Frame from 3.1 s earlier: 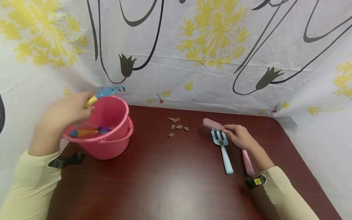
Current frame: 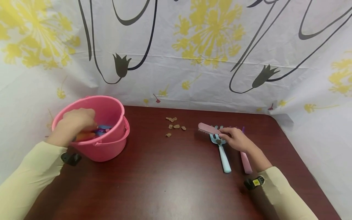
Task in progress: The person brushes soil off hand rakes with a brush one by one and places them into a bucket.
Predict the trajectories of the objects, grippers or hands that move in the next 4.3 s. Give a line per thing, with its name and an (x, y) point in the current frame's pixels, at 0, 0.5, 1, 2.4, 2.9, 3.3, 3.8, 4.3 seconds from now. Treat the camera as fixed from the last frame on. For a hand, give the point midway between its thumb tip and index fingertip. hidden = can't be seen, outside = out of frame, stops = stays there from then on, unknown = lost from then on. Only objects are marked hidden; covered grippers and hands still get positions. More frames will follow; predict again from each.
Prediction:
light blue hand rake: (221, 149) (221, 149) (221, 149) (221, 149) (221, 149) (221, 147) (219, 147) (210, 141)
pink brush: (214, 130) (217, 130) (221, 127) (233, 123) (250, 127) (253, 128) (249, 129) (242, 128)
right hand: (222, 133) (225, 133) (229, 131) (240, 128) (258, 132) (260, 134) (256, 135) (250, 133)

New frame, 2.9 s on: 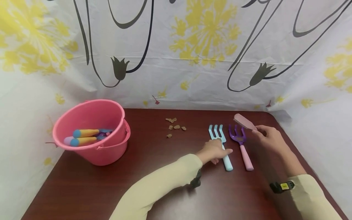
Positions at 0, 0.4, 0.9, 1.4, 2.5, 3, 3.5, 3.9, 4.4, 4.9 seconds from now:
light blue hand rake: (222, 146) (221, 146) (219, 145) (210, 140) (178, 134) (173, 136) stops
pink brush: (249, 125) (252, 126) (248, 127) (242, 126) (213, 115) (192, 120) (187, 119) (186, 121) stops
left hand: (230, 150) (228, 151) (225, 145) (216, 145) (186, 137) (182, 138) stops
right hand: (257, 129) (259, 131) (256, 132) (249, 131) (219, 120) (200, 121) (195, 120) (195, 121) stops

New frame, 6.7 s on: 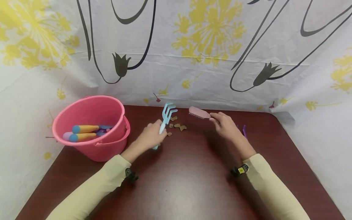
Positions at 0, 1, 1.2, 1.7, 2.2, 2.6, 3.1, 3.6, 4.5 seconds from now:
pink brush: (205, 115) (187, 117) (181, 121) (176, 126) (178, 125) (181, 123) (182, 121) (190, 115) (197, 119)
left hand: (168, 130) (163, 136) (162, 137) (163, 140) (162, 141) (162, 140) (161, 138) (161, 138) (158, 135)
right hand: (213, 117) (196, 120) (189, 123) (184, 128) (187, 128) (189, 126) (190, 124) (197, 118) (206, 121)

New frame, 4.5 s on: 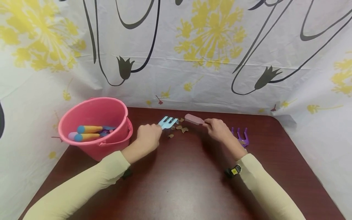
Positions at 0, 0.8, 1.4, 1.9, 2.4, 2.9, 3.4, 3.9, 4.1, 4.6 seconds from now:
light blue hand rake: (160, 127) (153, 117) (132, 103) (103, 97) (91, 105) (92, 116) (96, 122) (103, 127) (105, 127) (101, 127)
pink brush: (199, 121) (203, 124) (209, 121) (218, 118) (225, 118) (228, 119) (225, 121) (225, 123) (226, 122) (228, 123)
left hand: (160, 136) (152, 122) (128, 110) (103, 104) (86, 114) (90, 124) (97, 125) (103, 130) (103, 129) (110, 119)
right hand: (207, 123) (211, 126) (217, 124) (226, 121) (234, 122) (236, 123) (234, 125) (233, 126) (234, 127) (236, 127)

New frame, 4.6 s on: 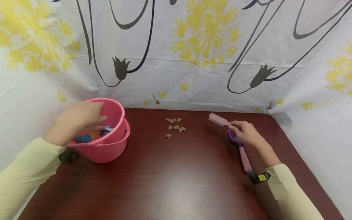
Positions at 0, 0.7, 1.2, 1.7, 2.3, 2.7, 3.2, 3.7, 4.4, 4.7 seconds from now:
purple rake with pink handle: (241, 148) (241, 148) (241, 148) (241, 148) (241, 148) (241, 148) (241, 147) (239, 145) (209, 133) (193, 130)
pink brush: (224, 122) (227, 125) (232, 125) (247, 128) (266, 135) (268, 135) (264, 133) (262, 131) (248, 123) (238, 120)
left hand: (107, 119) (164, 132) (192, 145) (210, 151) (241, 156) (248, 149) (243, 150) (243, 150) (222, 138) (206, 135)
right hand: (232, 126) (235, 129) (240, 130) (255, 133) (274, 141) (277, 142) (273, 140) (270, 138) (255, 130) (245, 127)

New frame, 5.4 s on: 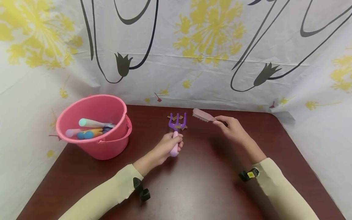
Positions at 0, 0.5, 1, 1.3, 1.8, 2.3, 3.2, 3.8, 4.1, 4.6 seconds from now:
purple rake with pink handle: (176, 133) (171, 134) (171, 133) (170, 134) (170, 134) (169, 134) (165, 132) (158, 122) (154, 122) (155, 128)
pink brush: (209, 117) (194, 118) (185, 123) (183, 124) (184, 122) (187, 119) (194, 117) (199, 118) (202, 116) (195, 119)
left hand: (186, 138) (181, 140) (180, 140) (179, 140) (179, 141) (178, 141) (173, 138) (160, 128) (155, 127) (156, 137)
right hand: (217, 121) (202, 120) (194, 123) (193, 125) (193, 123) (195, 120) (203, 119) (208, 120) (210, 119) (203, 122)

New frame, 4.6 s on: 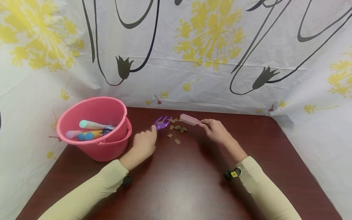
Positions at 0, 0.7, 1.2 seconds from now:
pink brush: (195, 122) (181, 122) (171, 126)
right hand: (203, 124) (187, 126) (178, 129)

